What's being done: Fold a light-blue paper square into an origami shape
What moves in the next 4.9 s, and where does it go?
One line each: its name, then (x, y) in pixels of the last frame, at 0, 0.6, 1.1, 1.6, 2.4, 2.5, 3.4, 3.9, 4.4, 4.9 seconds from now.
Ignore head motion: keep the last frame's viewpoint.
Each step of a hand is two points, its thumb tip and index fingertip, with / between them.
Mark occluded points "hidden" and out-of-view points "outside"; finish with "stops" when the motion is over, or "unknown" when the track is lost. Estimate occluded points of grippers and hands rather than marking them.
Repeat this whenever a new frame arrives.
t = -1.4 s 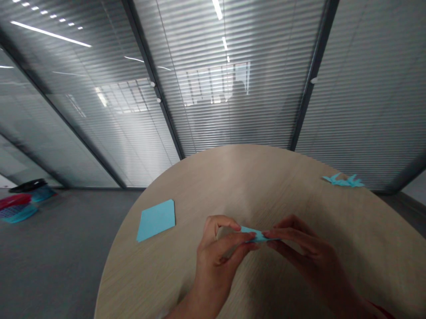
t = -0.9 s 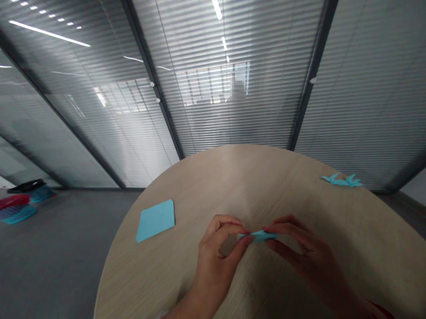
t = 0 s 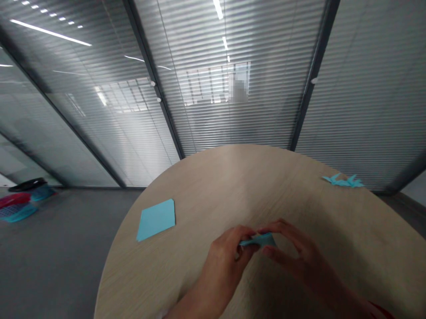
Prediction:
left hand: (254, 247)/(258, 241) (255, 247)/(253, 238) (252, 243)/(254, 240) (252, 246)/(258, 242) (248, 238)/(258, 238) (248, 237)/(258, 237) (256, 243)/(260, 251) (254, 235)/(252, 242) (249, 230)/(250, 238) (251, 232)/(254, 238)
right hand: (263, 245)/(259, 237) (267, 240)/(267, 244) (268, 243)/(262, 244) (269, 240)/(265, 245) (273, 235)/(269, 243) (273, 235)/(269, 243) (264, 244)/(264, 251) (265, 246)/(268, 253) (269, 242)/(271, 259) (268, 242)/(273, 261)

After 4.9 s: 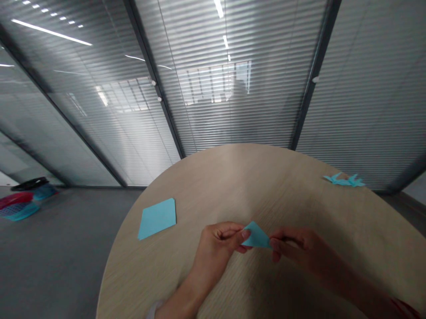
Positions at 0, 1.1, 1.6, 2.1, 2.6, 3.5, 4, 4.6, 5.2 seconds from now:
light-blue origami paper: (256, 237) (269, 254) (258, 261) (263, 283) (268, 286) (263, 277) (253, 254) (264, 253) (244, 249)
left hand: (252, 231)/(254, 237) (260, 251)/(266, 253) (261, 245)/(268, 245) (274, 270)/(278, 264) (268, 261)/(279, 262) (262, 260)/(271, 261) (267, 262)/(264, 252) (260, 257)/(270, 258) (258, 249)/(255, 250)
right hand: (269, 240)/(274, 260) (272, 243)/(268, 252) (267, 251)/(264, 254) (274, 266)/(277, 279) (276, 271)/(280, 284) (269, 266)/(272, 280) (269, 257)/(261, 259) (266, 256)/(261, 257) (262, 249)/(265, 257)

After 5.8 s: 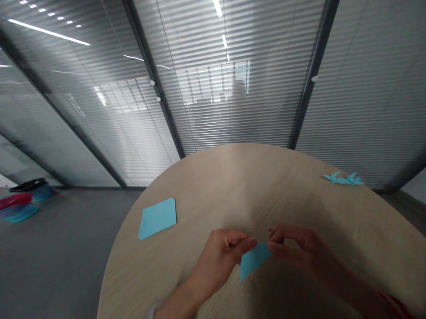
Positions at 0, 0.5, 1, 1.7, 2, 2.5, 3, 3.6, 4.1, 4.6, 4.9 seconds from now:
light-blue origami paper: (253, 259) (247, 231) (258, 233) (256, 231) (251, 227) (247, 227) (245, 224) (245, 226) (246, 237) (252, 238) (252, 236)
left hand: (257, 240)/(250, 265) (242, 217)/(248, 237) (252, 228)/(251, 215) (263, 250)/(258, 221) (257, 249)/(251, 215) (254, 232)/(254, 237) (253, 227)/(252, 233) (252, 235)/(231, 201) (261, 253)/(254, 224) (262, 244)/(263, 231) (256, 238)/(265, 233)
right hand: (269, 243)/(277, 256) (275, 221)/(276, 236) (261, 238)/(261, 250) (263, 237)/(263, 246) (256, 246)/(259, 254) (259, 242)/(255, 236) (260, 234)/(261, 244) (261, 235)/(267, 247) (263, 240)/(273, 258) (269, 242)/(279, 264) (265, 249)/(272, 264)

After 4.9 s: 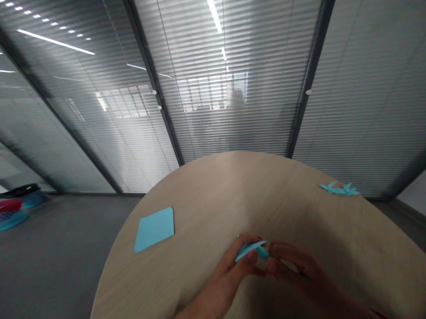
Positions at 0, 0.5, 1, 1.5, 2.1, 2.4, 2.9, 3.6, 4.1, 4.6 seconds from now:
light-blue origami paper: (252, 249) (247, 232) (256, 248) (253, 258) (261, 257) (259, 258) (256, 245) (259, 260) (244, 244) (256, 249)
left hand: (256, 252)/(265, 246) (234, 226)/(243, 239) (252, 242)/(249, 253) (244, 238)/(247, 230) (256, 248)/(258, 236) (250, 242)/(242, 223) (245, 244)/(240, 221) (257, 248)/(263, 246) (244, 236)/(250, 235) (258, 254)/(267, 250)
right hand: (265, 263)/(273, 279) (267, 262)/(281, 278) (265, 243)/(272, 254) (261, 268)/(270, 278) (270, 234)/(278, 247) (275, 240)/(265, 223) (267, 253)/(259, 249) (268, 241)/(267, 219) (269, 266)/(251, 256) (266, 254)/(269, 257)

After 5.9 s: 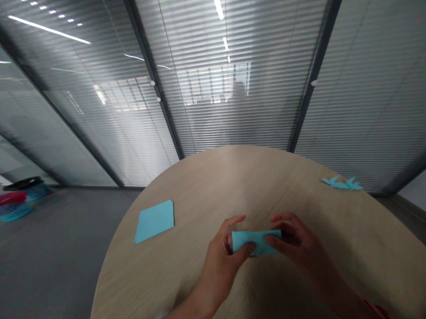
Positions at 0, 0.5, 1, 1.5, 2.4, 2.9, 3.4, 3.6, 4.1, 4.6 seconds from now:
light-blue origami paper: (257, 241) (257, 242) (257, 244) (258, 246) (263, 250) (262, 255) (261, 256) (261, 252) (263, 250) (263, 246)
left hand: (254, 244)/(243, 220) (254, 240)/(251, 233) (255, 238)/(251, 234) (255, 243)/(253, 235) (256, 252)/(247, 230) (251, 233)/(249, 237) (251, 236)/(252, 240) (255, 242)/(258, 256) (261, 247)/(262, 268) (260, 250)/(265, 270)
right hand: (267, 236)/(273, 224) (268, 237)/(269, 228) (268, 236)/(266, 232) (266, 240)/(263, 232) (262, 246)/(262, 248) (261, 252)/(261, 257) (259, 252)/(260, 257) (260, 248)/(262, 251) (262, 247)/(263, 250) (263, 243)/(265, 249)

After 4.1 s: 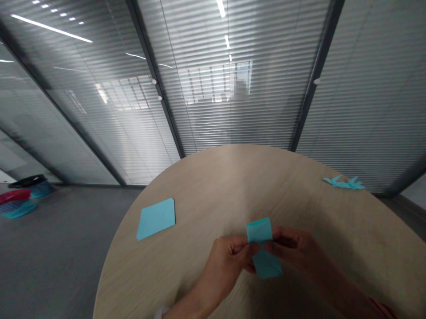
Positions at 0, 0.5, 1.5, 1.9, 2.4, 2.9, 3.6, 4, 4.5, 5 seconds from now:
light-blue origami paper: (264, 248) (264, 244) (266, 239) (262, 257) (260, 260) (259, 264) (259, 242) (251, 244) (263, 246) (265, 249)
left hand: (262, 246)/(262, 266) (261, 248)/(265, 268) (265, 259)/(263, 276) (254, 243)/(252, 255) (251, 231)/(250, 252) (249, 233)/(251, 256) (242, 221)/(264, 245) (248, 231)/(252, 238) (260, 240)/(269, 249) (265, 250)/(271, 253)
right hand: (262, 245)/(263, 249) (264, 241)/(265, 247) (267, 238)/(266, 241) (260, 249)/(259, 254) (259, 256)/(258, 261) (258, 251)/(259, 255) (281, 260)/(263, 261) (269, 278)/(252, 277) (269, 243)/(269, 246) (268, 240)/(270, 237)

